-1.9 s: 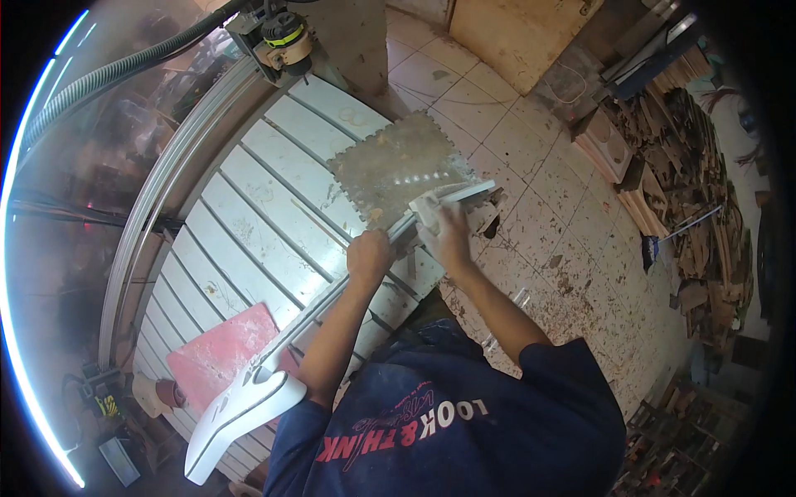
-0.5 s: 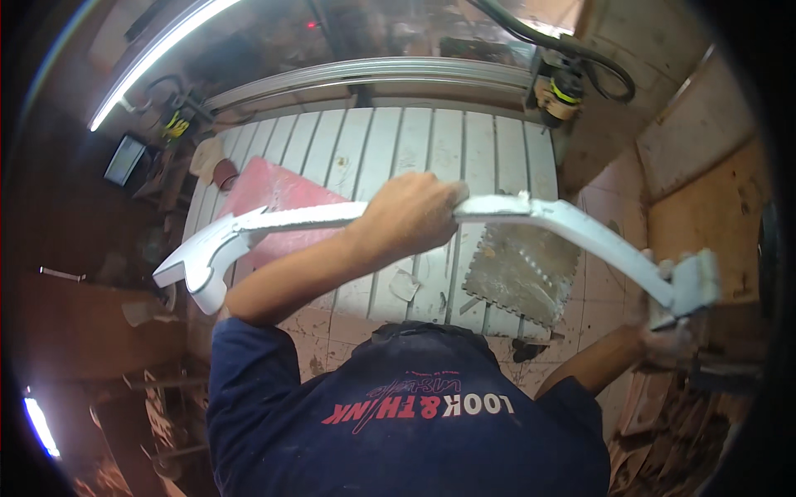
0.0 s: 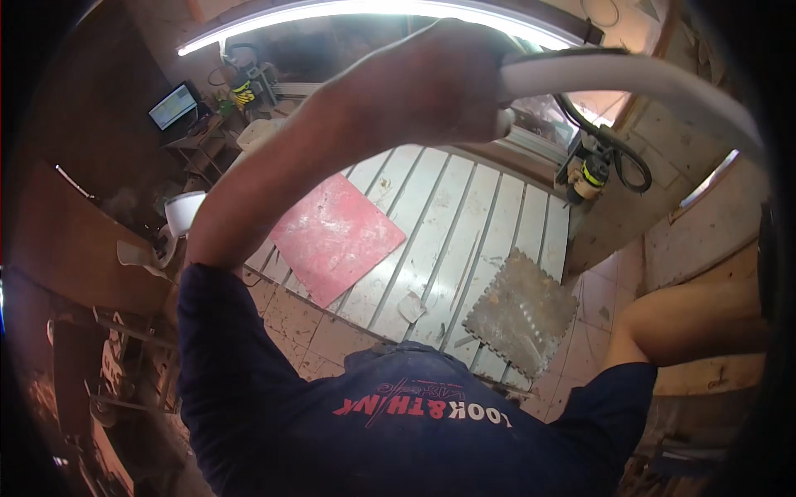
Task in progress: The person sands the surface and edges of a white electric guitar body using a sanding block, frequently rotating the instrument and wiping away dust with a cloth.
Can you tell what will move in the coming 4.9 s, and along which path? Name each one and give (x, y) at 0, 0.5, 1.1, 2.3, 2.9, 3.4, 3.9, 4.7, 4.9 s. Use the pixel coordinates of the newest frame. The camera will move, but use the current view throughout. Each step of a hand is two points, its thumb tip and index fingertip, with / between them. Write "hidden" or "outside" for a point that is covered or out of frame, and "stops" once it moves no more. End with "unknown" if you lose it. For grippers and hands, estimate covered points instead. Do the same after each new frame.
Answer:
white electric guitar body with neck: (541, 77) (257, 97) (227, 157) (263, 308) (140, 451) (209, 493) outside outside outside
sanding block: hidden hidden (435, 157) hidden (401, 333) (387, 475) outside outside outside

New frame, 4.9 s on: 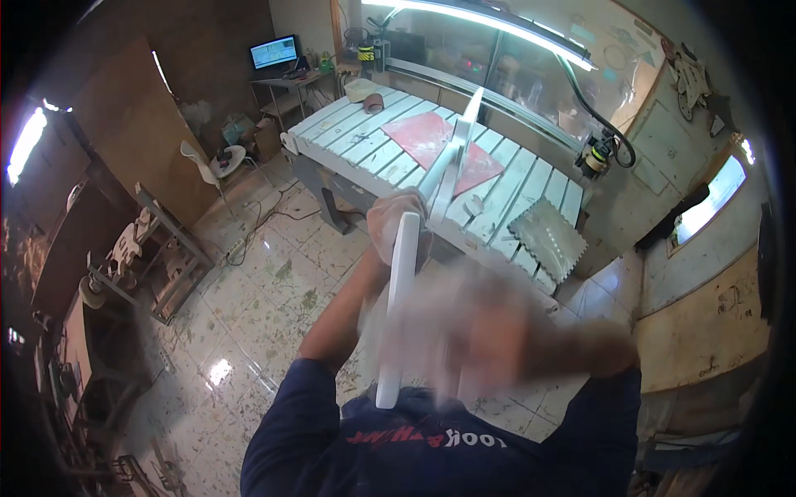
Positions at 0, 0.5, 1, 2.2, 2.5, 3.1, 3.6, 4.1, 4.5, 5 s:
white electric guitar body with neck: (434, 178) (437, 174) (445, 183) (452, 185) (453, 185) (456, 184) (452, 186) (457, 179) stops
sanding block: (423, 333) (441, 230) (453, 243) (463, 257) (468, 251) (459, 271) (451, 286) (448, 387) (482, 241) (478, 308)
left hand: (433, 231)/(415, 226) (437, 237)/(418, 228) (443, 234)/(430, 228) (455, 247)/(438, 233) (457, 246)/(440, 235) (459, 248)/(440, 240) (449, 241)/(432, 235) (460, 238)/(444, 230) (466, 243)/(455, 229) (467, 247)/(458, 222)
right hand: (434, 328)/(403, 305) (423, 339)/(402, 309) (452, 350)/(427, 327) (453, 344)/(425, 318) (446, 368)/(417, 339) (464, 292)/(450, 258) (427, 380)/(434, 368) (449, 376)/(452, 348) (470, 353)/(452, 338) (488, 293)/(472, 271)

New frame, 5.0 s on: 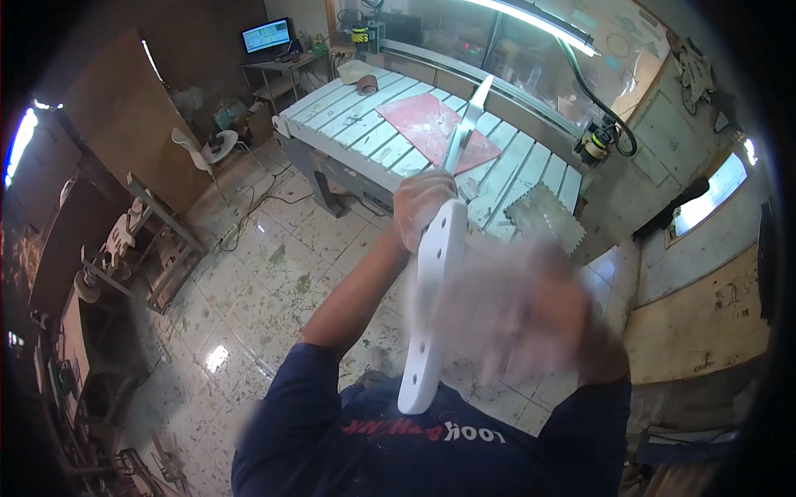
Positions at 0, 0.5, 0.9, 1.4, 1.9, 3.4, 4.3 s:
white electric guitar body with neck: (454, 158) (447, 157) (445, 154) (456, 161) (464, 163) (544, 159) (550, 73)
sanding block: (470, 304) (431, 425) (499, 276) (510, 282) (612, 204) (573, 167) (641, 116)
left hand: (460, 235)/(451, 208) (473, 241)/(463, 209) (485, 241)/(476, 199) (501, 259)/(503, 208) (497, 258)/(510, 215) (591, 222)/(583, 194) (581, 33)/(557, 17)
right hand: (482, 288)/(464, 265) (494, 327)/(467, 316) (525, 339)/(478, 310) (512, 335)/(465, 335) (617, 244)/(615, 177) (584, 179)/(562, 171) (661, 141)/(653, 98)

